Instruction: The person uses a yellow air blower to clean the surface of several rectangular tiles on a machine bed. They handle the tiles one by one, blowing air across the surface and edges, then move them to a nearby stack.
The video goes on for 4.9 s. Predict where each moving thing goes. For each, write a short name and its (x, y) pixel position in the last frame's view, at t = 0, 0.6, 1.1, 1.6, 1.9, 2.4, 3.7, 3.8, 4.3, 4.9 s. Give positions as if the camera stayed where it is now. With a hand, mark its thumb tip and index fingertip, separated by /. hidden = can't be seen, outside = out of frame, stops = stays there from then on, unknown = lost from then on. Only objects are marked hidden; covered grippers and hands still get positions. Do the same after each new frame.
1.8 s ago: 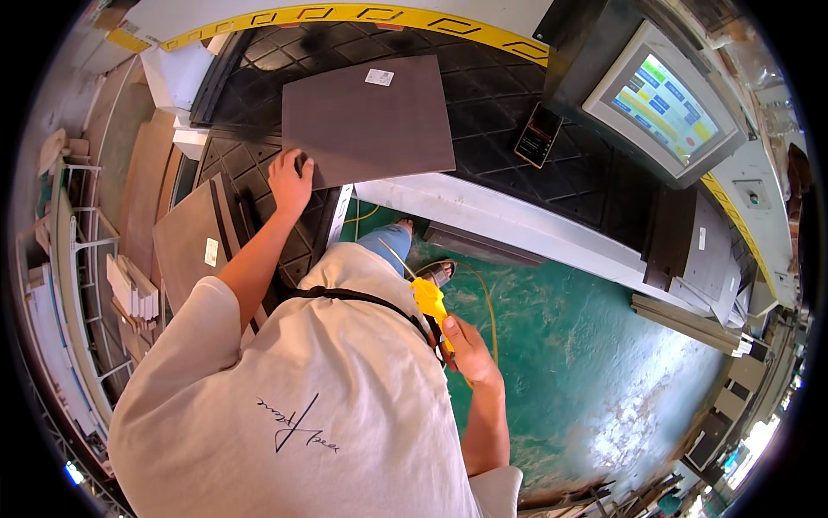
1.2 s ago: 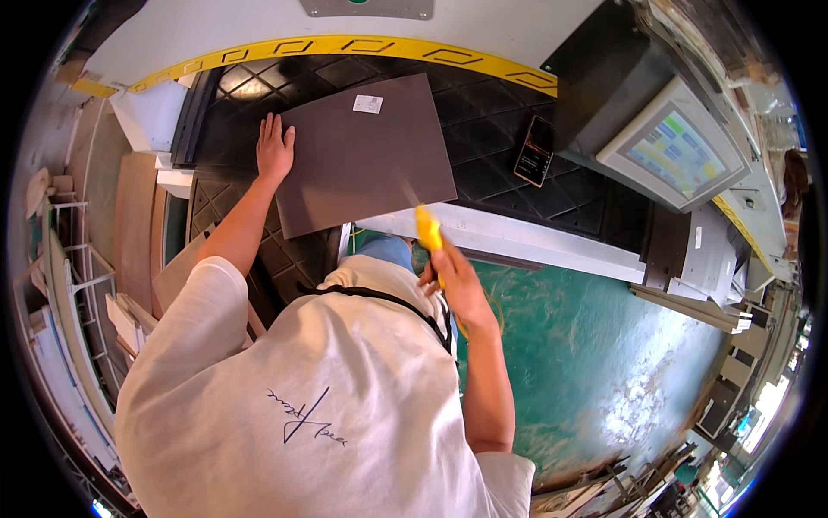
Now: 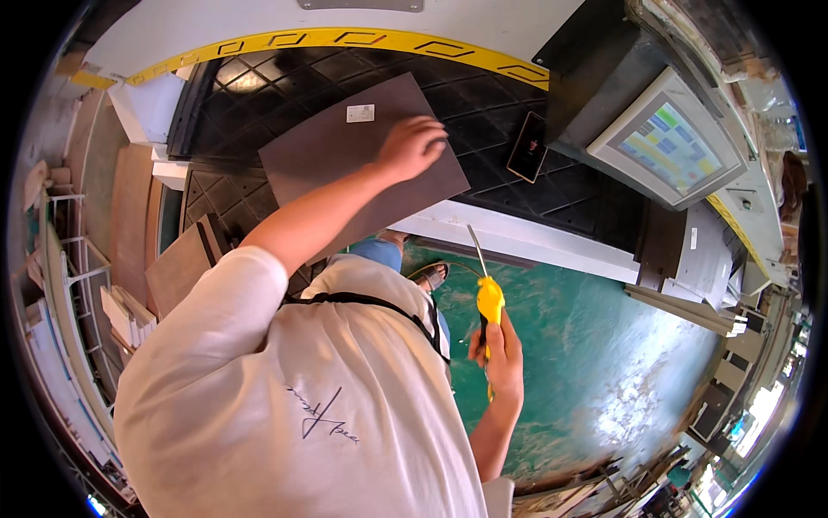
dark brown rectangular tile with white label: (358, 158) (358, 158) (358, 158) (358, 158) (358, 158) (358, 158) (308, 116) (316, 115) (317, 121) (319, 122)
yellow air blow gun: (490, 303) (481, 355) (505, 347) (483, 288) (448, 195) (393, 243) (429, 231) (412, 246) (447, 255) (471, 259)
left hand: (441, 144)/(442, 132) (519, 141)/(507, 138) (519, 144)/(508, 140) (333, 130)/(325, 111) (272, 146)/(264, 133) (307, 187)/(297, 164) (285, 111)/(280, 91) (285, 111)/(280, 92) (287, 122)/(282, 97) (287, 129)/(282, 99)
right hand: (481, 328)/(475, 311) (471, 379)/(466, 348) (485, 366)/(478, 352) (467, 308)/(472, 296) (430, 222)/(438, 213) (402, 260)/(408, 249) (421, 247)/(419, 250) (403, 270)/(404, 268) (424, 282)/(421, 269) (450, 282)/(444, 274)

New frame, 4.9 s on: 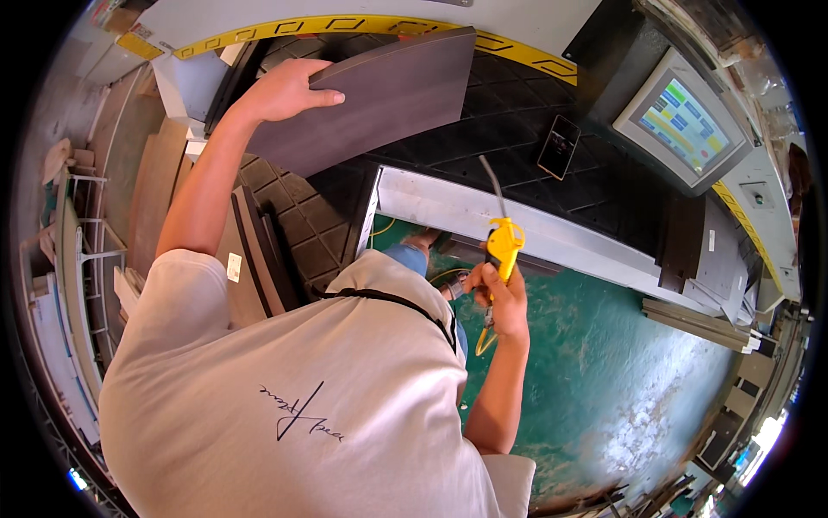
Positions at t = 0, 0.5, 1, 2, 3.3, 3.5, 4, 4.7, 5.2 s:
dark brown rectangular tile with white label: (366, 104) (368, 104) (406, 143) (407, 158) (407, 158) (407, 158) (399, 156) (402, 156) (407, 157)
yellow air blow gun: (505, 243) (445, 281) (500, 311) (472, 213) (305, 214) (306, 217) (309, 218) (285, 213) (302, 202)
thin metal scraper blade: hidden hidden hidden hidden outside (401, 100) (341, 105) (340, 222) (528, 215)
left hand: (341, 99)/(336, 76) (343, 99)/(341, 76) (350, 181)/(381, 139) (408, 266)/(424, 237) (334, 217)/(332, 223) (335, 215)/(335, 224) (336, 217)/(337, 227) (311, 211)/(313, 218) (333, 206)/(323, 221)
right hand: (483, 265)/(478, 258) (444, 303)/(442, 298) (485, 333)/(476, 318) (449, 234)/(450, 217) outside (410, 81)/(414, 75) (345, 106)/(347, 105) (345, 226)/(343, 219) (517, 212)/(521, 215)

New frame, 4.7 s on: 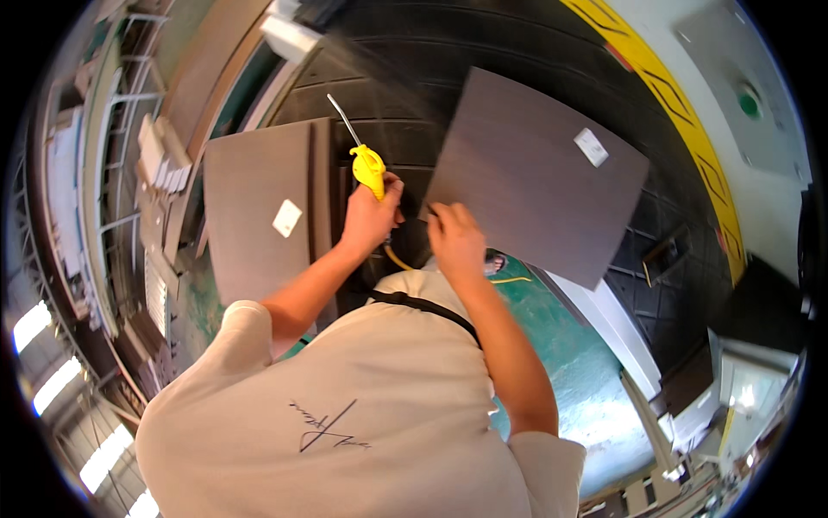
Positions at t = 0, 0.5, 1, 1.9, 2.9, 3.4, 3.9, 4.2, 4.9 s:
yellow air blow gun: (369, 170) (393, 160) (389, 152) (388, 147) (389, 152) (460, 209) (557, 349) (518, 380) (546, 392)
thin metal scraper blade: (431, 210) (605, 297) (520, 244) hidden (679, 302) hidden hidden hidden hidden
left hand: (402, 182)/(400, 188) (429, 183)/(408, 190) (423, 166)/(403, 183) (421, 167)/(400, 183) (418, 176)/(393, 194) (498, 238)/(497, 246) (486, 231)/(506, 198) (479, 212)/(514, 182) (503, 225)/(533, 204)
right hand: (434, 218)/(436, 209) (599, 288)/(600, 292) (542, 246)/(541, 238) (640, 138)/(641, 135) (676, 307)/(682, 307) (709, 227)/(762, 186) (534, 369)/(528, 352) (511, 396)/(502, 385) (528, 399)/(525, 377)

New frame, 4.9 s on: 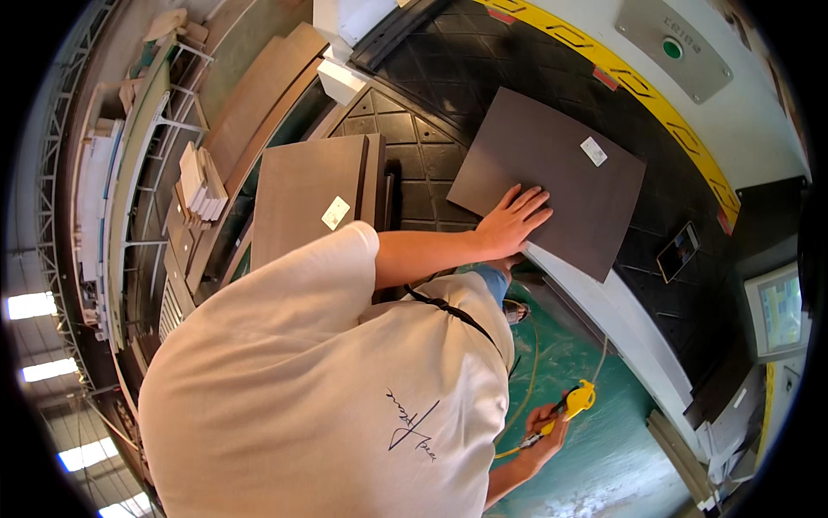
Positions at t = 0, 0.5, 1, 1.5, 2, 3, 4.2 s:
dark brown rectangular tile with white label: (550, 179) (550, 182) (554, 149) (530, 166) (533, 173) (541, 203) (592, 445)
yellow air blow gun: (577, 401) (555, 390) (556, 368) (540, 343) (562, 305) (589, 323) outside
left hand: (526, 239)/(550, 214) (528, 217)/(557, 201) (591, 106)/(563, 86) (567, 107)/(554, 99) (465, 126)/(454, 107) (452, 132)/(452, 152) (604, 340)/(603, 338)
right hand: (558, 409)/(554, 390) (553, 408)/(543, 381) (545, 381)/(539, 369) (539, 355)/(534, 350) (558, 320)/(550, 310) (570, 334)/(566, 323) outside/(602, 517)

